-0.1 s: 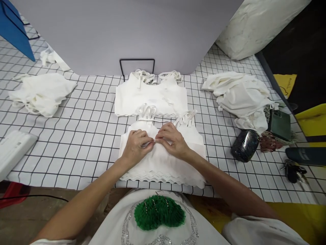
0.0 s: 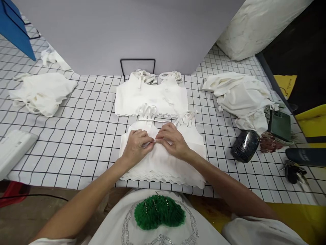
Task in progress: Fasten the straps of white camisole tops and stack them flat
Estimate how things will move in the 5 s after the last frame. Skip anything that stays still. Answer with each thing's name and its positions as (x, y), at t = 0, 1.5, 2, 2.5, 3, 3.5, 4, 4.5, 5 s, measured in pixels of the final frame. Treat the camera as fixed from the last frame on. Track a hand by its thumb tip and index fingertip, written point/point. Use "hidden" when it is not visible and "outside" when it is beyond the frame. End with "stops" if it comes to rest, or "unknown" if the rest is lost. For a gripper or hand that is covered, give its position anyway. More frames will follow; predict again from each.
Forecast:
stack of white scalloped camisole tops: (162, 157) (164, 157) (168, 162) (168, 162) (165, 153) (210, 190) (168, 162) (172, 167) (170, 161)
left hand: (153, 140)/(154, 144) (131, 149)/(127, 144) (135, 147)/(135, 135) (153, 152)/(161, 142) (170, 118)/(171, 116) (188, 134)/(200, 142) (197, 140)/(203, 142) (194, 137)/(203, 149) (195, 156)/(195, 160)
right hand: (157, 137)/(156, 142) (200, 151)/(207, 159) (199, 160)/(201, 159) (206, 120)/(199, 120) (169, 102)/(174, 103) (265, 109)/(256, 110) (198, 154)/(191, 153) (210, 160)/(206, 165) (208, 141)/(205, 141)

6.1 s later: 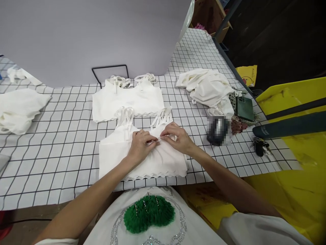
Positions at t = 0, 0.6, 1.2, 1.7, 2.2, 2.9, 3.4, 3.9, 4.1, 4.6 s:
left hand: (158, 142)/(157, 142) (158, 144)/(154, 145) (158, 144)/(155, 145) (157, 143)/(155, 145) (158, 143)/(155, 145) (158, 144)/(156, 144) (152, 162)/(159, 146) (133, 163)/(139, 150) (137, 162)/(143, 150) (163, 135)/(159, 135)
right hand: (161, 136)/(161, 139) (158, 140)/(158, 143) (159, 140)/(160, 143) (158, 140)/(158, 143) (159, 139)/(159, 143) (164, 112)/(175, 117) (168, 131)/(164, 125) (180, 143)/(182, 145) (176, 146)/(174, 140) (167, 153)/(162, 143)

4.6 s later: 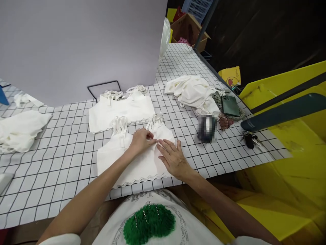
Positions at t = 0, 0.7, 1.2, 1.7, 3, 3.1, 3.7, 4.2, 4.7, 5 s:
left hand: (156, 139)/(153, 139) (155, 135)/(152, 137) (156, 136)/(154, 137) (155, 138)/(151, 137) (155, 144)/(155, 144) stops
right hand: (161, 155)/(156, 147) (160, 141)/(161, 145) (159, 137)/(156, 133) (158, 134)/(151, 133) (157, 139)/(157, 142) stops

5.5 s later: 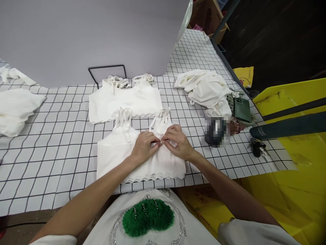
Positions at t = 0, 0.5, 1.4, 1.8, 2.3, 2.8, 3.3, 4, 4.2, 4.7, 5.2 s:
stack of white scalloped camisole tops: (142, 155) (142, 155) (145, 155) (145, 155) (143, 157) (143, 158) (131, 95) (126, 96) (126, 100) stops
white camisole top with loose straps: hidden hidden hidden hidden hidden hidden hidden hidden hidden (201, 86) (231, 70)
left hand: (160, 142)/(158, 144) (161, 143)/(159, 145) (157, 150)/(159, 137) (130, 156)/(128, 140) (114, 158)/(107, 156) (117, 161)/(112, 157) (82, 81)/(81, 80) (101, 97)/(95, 93) (100, 103)/(91, 98) (100, 113)/(96, 100) (97, 123)/(96, 109)
right hand: (164, 139)/(163, 143) (164, 136)/(169, 137) (169, 119)/(161, 112) (179, 154)/(182, 140) (172, 154)/(177, 150) (170, 153)/(172, 150) (173, 82)/(175, 82) (151, 94)/(154, 96) (152, 97)/(156, 97) (170, 95)/(171, 91) (266, 33)/(248, 44)

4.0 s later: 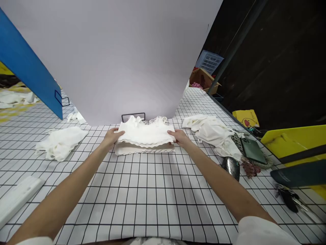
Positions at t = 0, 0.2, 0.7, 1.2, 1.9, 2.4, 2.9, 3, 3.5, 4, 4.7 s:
white camisole top with loose straps: hidden hidden (205, 128) (225, 119) (164, 187) (161, 188) (156, 186) (153, 189) (159, 189) (168, 169) (144, 186)
left hand: (127, 133)/(122, 130) (125, 137)/(119, 133) (124, 145)/(122, 135) (123, 154)/(124, 142) (152, 179)/(151, 166) (157, 200)/(154, 203) (145, 181)/(146, 173) (143, 176)/(144, 169) (139, 172)/(139, 165) (145, 171)/(146, 164) (169, 169)/(158, 174)
right hand: (164, 132)/(166, 133) (165, 134)/(168, 135) (180, 134)/(181, 130) (241, 100)/(232, 105) (189, 155)/(186, 150) (173, 189)/(167, 184) (174, 189)/(169, 181) (169, 191)/(164, 183) (162, 168)/(164, 173) (177, 140)/(157, 148) (163, 171)/(159, 158)

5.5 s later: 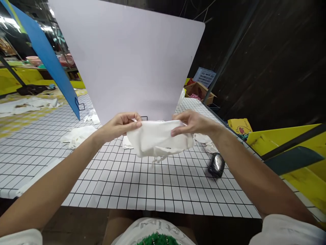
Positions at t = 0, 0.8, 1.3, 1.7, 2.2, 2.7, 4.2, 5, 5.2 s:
white camisole top with loose straps: (159, 138) (138, 149) (139, 134) (141, 168) (137, 169) (146, 167) (116, 174) (154, 137) (158, 126)
left hand: (142, 123)/(138, 128) (99, 134)/(98, 138) (150, 167)/(161, 154) (123, 157)/(124, 151) (119, 150)/(116, 148) (119, 165)/(116, 161) (148, 147)/(144, 152) (122, 117)/(118, 120) (128, 107)/(123, 111)
right hand: (169, 134)/(174, 133) (215, 102)/(230, 112) (167, 101)/(176, 106) (172, 145)/(171, 145) (146, 180)/(150, 180) (171, 167)/(170, 165) (143, 158)/(137, 141) (197, 132)/(192, 133) (193, 121)/(192, 119)

